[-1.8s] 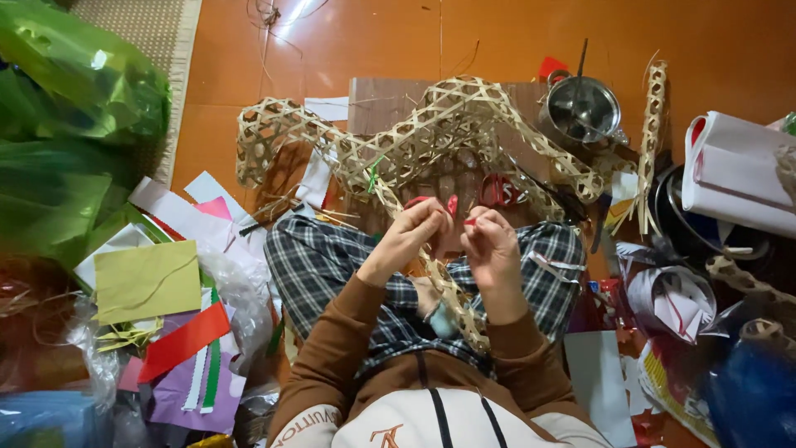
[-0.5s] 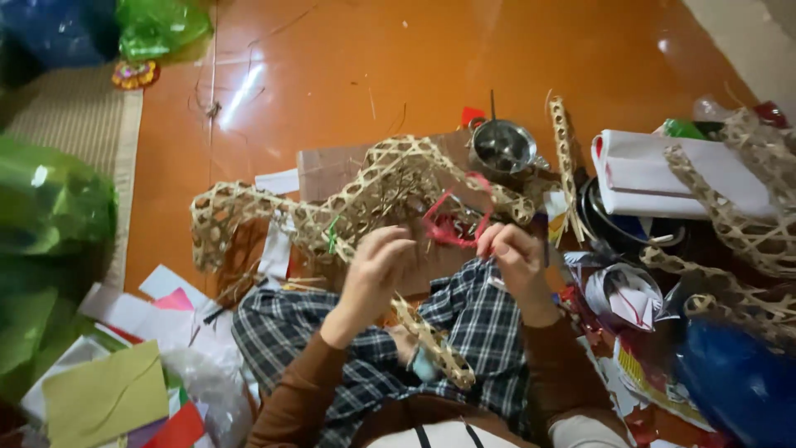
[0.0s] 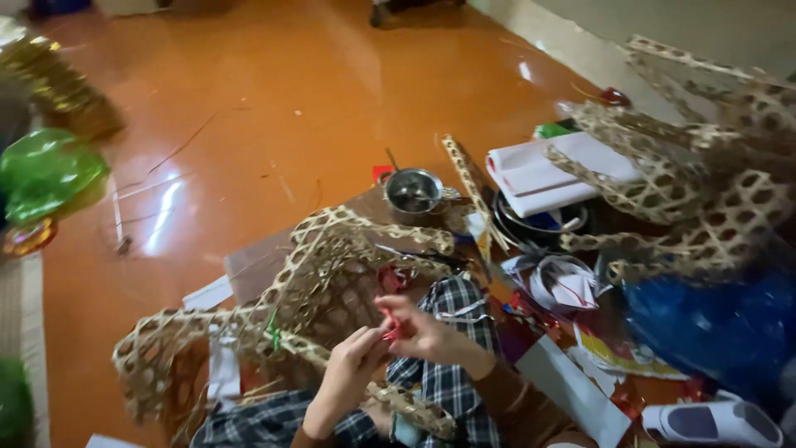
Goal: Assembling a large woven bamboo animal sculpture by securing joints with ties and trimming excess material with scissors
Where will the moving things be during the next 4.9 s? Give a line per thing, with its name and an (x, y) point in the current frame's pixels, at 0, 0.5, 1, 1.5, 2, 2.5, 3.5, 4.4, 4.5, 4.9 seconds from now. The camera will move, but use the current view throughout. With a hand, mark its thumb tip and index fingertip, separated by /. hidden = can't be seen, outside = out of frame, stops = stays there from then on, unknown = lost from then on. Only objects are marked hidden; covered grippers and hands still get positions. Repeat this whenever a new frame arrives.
red plastic tie string: (391, 326) (416, 326) (398, 342) (409, 340) (412, 351) (384, 343) (378, 337) (405, 331) (411, 358) (359, 383)
left hand: (383, 349)/(390, 335) (393, 356)/(397, 358) (368, 360)/(377, 360) (399, 356)/(406, 348) (407, 371)/(413, 362) (378, 343)/(378, 337) (377, 354)/(378, 349) (255, 375)/(256, 376) (289, 367)/(288, 364) (307, 351)/(301, 348)
right hand: (391, 350)/(377, 305) (438, 301)/(433, 275) (428, 317)/(424, 308) (413, 326)/(409, 320) (401, 330)/(396, 321) (393, 341)/(391, 338) (385, 345)/(383, 349) (499, 258)/(500, 253) (481, 265)/(494, 243) (321, 360)/(312, 352)

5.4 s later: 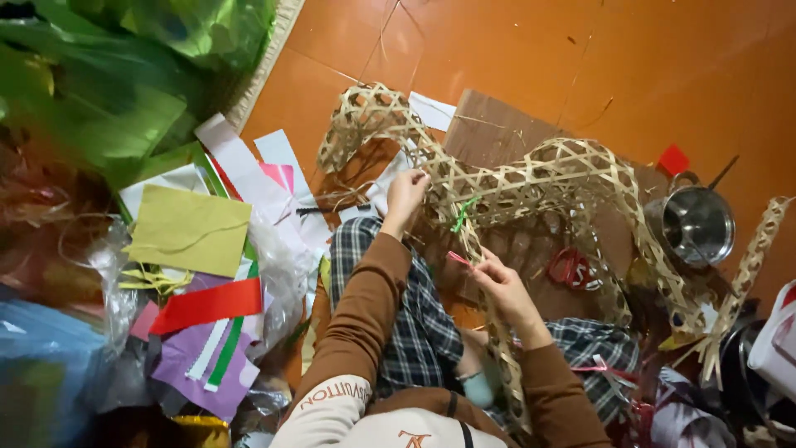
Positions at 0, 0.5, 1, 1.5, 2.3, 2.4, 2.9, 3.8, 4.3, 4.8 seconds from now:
woven bamboo animal frame: (498, 187) (498, 187) (527, 177) (745, 219) (755, 259) (755, 260) (774, 289) (748, 269) (745, 254) (788, 250)
red plastic tie string: (470, 264) (475, 263) (492, 270) (647, 297) (670, 368) (671, 365) (707, 402) (680, 348) outside outside
left hand: (429, 178)/(427, 177) (332, 178)/(311, 164) (456, 165)/(453, 175) (674, 239)/(664, 224) (696, 277)/(687, 266) (713, 283)/(701, 277) (755, 335)/(722, 317) (731, 303)/(736, 294) (731, 295)/(723, 286) (757, 315)/(753, 304)
right hand: (473, 277)/(471, 278) (481, 278)/(477, 281) (496, 288)/(493, 292) (643, 307)/(677, 290) (649, 349)/(643, 349) (649, 346)/(639, 340) (709, 396)/(696, 391) (671, 367)/(660, 376) outside outside

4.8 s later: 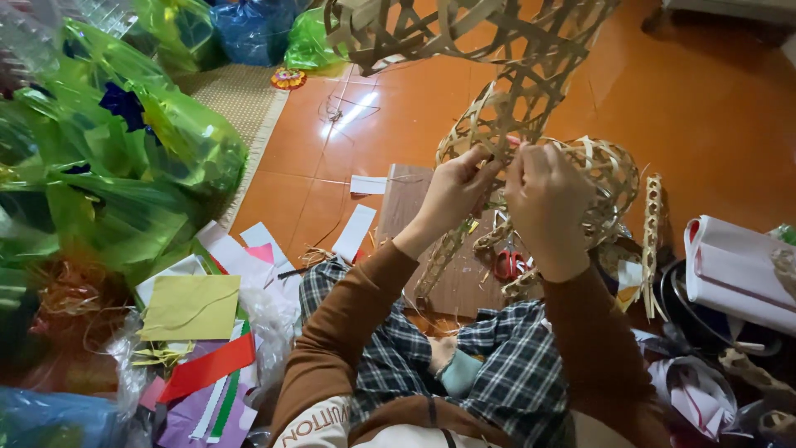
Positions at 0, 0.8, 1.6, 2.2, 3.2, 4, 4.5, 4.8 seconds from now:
woven bamboo animal frame: (516, 137) (502, 134) (505, 138) (474, 129) (483, 132) (487, 128) (495, 149) (511, 147)
red plastic tie string: (512, 142) hidden hidden hidden (488, 253) (445, 260) (453, 245) (455, 238)
left hand: (495, 164)/(497, 162) (480, 175)/(477, 144) (460, 180)/(459, 172) (482, 179)/(483, 164) (479, 194)/(476, 176) (477, 189)/(479, 173) (452, 185)/(456, 184) (476, 194)/(470, 198)
right hand: (524, 144)/(523, 164) (494, 157)/(489, 158) (481, 161)/(483, 146) (490, 186)/(489, 146) (488, 190)/(489, 184) (492, 181)/(480, 163) (515, 174)/(519, 177) (513, 168)/(517, 168)

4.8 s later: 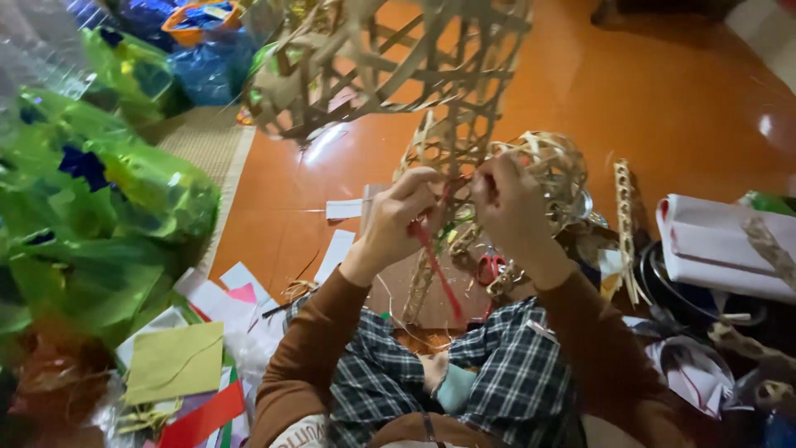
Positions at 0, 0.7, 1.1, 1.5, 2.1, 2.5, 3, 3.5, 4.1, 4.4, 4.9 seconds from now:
woven bamboo animal frame: (470, 156) (466, 140) (455, 142) (465, 133) (475, 140) (475, 140) (469, 141) (459, 143) (470, 159) (461, 164) (396, 153)
red plastic tie string: (429, 249) (401, 245) (453, 240) (427, 245) (554, 184) (498, 231) (509, 223) (521, 229) (527, 221) (457, 316) (335, 316)
left hand: (442, 204)/(437, 209) (441, 188)/(442, 190) (448, 197)/(430, 185) (440, 187)/(447, 172) (445, 186)/(452, 177) (444, 175)/(450, 162) (443, 172)/(434, 160) (451, 178)/(445, 182) (442, 187)/(440, 192) (429, 173)/(421, 177) (323, 174)/(323, 187)
right hand: (477, 175)/(480, 174) (462, 175)/(454, 166) (450, 177)/(446, 172) (456, 192)/(456, 178) (461, 199)/(441, 172) (469, 189)/(460, 178) (458, 186)/(455, 171) (460, 166)/(451, 154) (452, 181)/(455, 171) (421, 257)/(415, 225) (505, 254)/(503, 262)

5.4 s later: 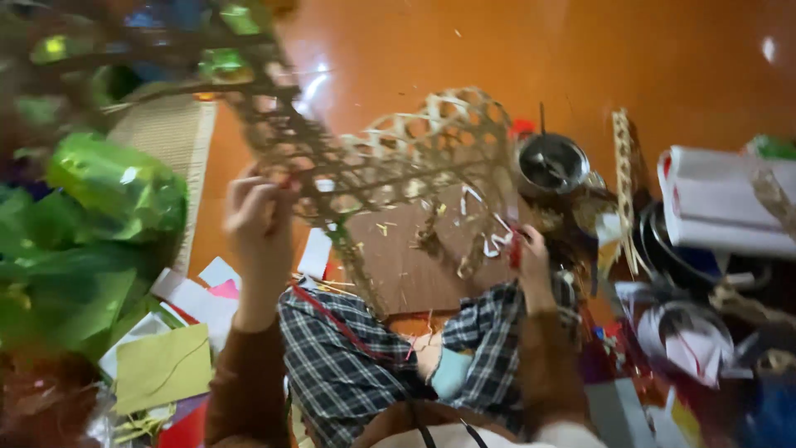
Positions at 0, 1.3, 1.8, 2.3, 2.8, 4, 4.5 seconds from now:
woven bamboo animal frame: (342, 168) (351, 170) (392, 160) (392, 160) (392, 160) (425, 193) (425, 143)
red plastic tie string: (336, 324) (365, 316) stops
red-handled scissors: (515, 243) (422, 315) (429, 308) stops
narrow woven bamboo tube: (624, 184) (624, 184) (624, 184) (628, 156) (733, 122) (172, 392) (202, 373)
left hand: (294, 187)/(289, 195) (290, 185)/(288, 167) (290, 192)/(265, 162) (297, 196)/(279, 156) (409, 262)/(424, 256) (364, 343)/(364, 302) (311, 275)/(315, 256)
right hand: (519, 230)/(520, 224) (422, 315)/(426, 303) (600, 226)/(598, 228) (628, 233)/(627, 238) (638, 228)/(636, 228) (426, 265)/(410, 262) (388, 219)/(417, 184)

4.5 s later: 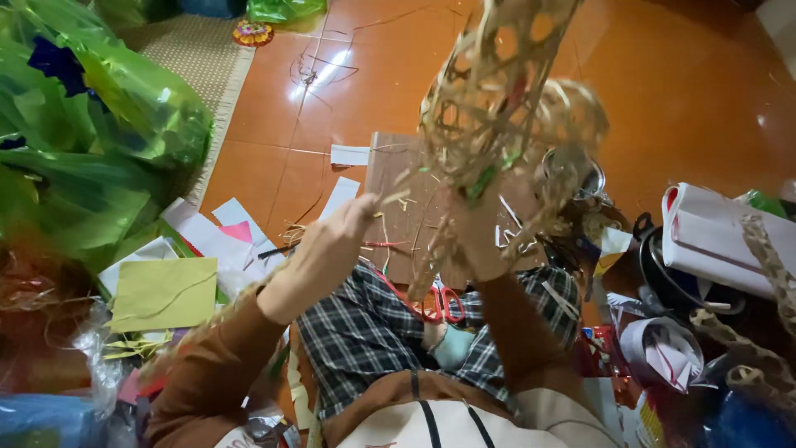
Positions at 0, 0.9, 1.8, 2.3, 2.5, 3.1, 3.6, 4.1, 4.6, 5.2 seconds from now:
woven bamboo animal frame: (504, 112) (526, 102) (517, 113) (512, 114) (515, 112) (517, 119) (516, 118) (508, 118) (514, 117) (513, 131)
narrow woven bamboo tube: (255, 292) (249, 215) (323, 203) (358, 199) (356, 208) (297, 158) (260, 145) (366, 191) (355, 194) (353, 177)
left hand: (371, 218)/(378, 200) (410, 157)/(412, 144) (449, 156)/(452, 144) (459, 153)/(454, 133) (453, 160)/(446, 145) (450, 145)/(422, 147) (449, 144)/(418, 141) (463, 148)/(447, 160) (453, 162)/(444, 161) (463, 165)/(453, 157)
right hand: (438, 184)/(475, 155) (523, 154)/(526, 133) (521, 166)/(512, 150) (512, 179)/(515, 156) (517, 178)/(519, 157) (514, 184)/(515, 166) (511, 180)/(507, 163) (513, 177)/(512, 163) (508, 186)/(521, 159) (517, 194)/(520, 166)

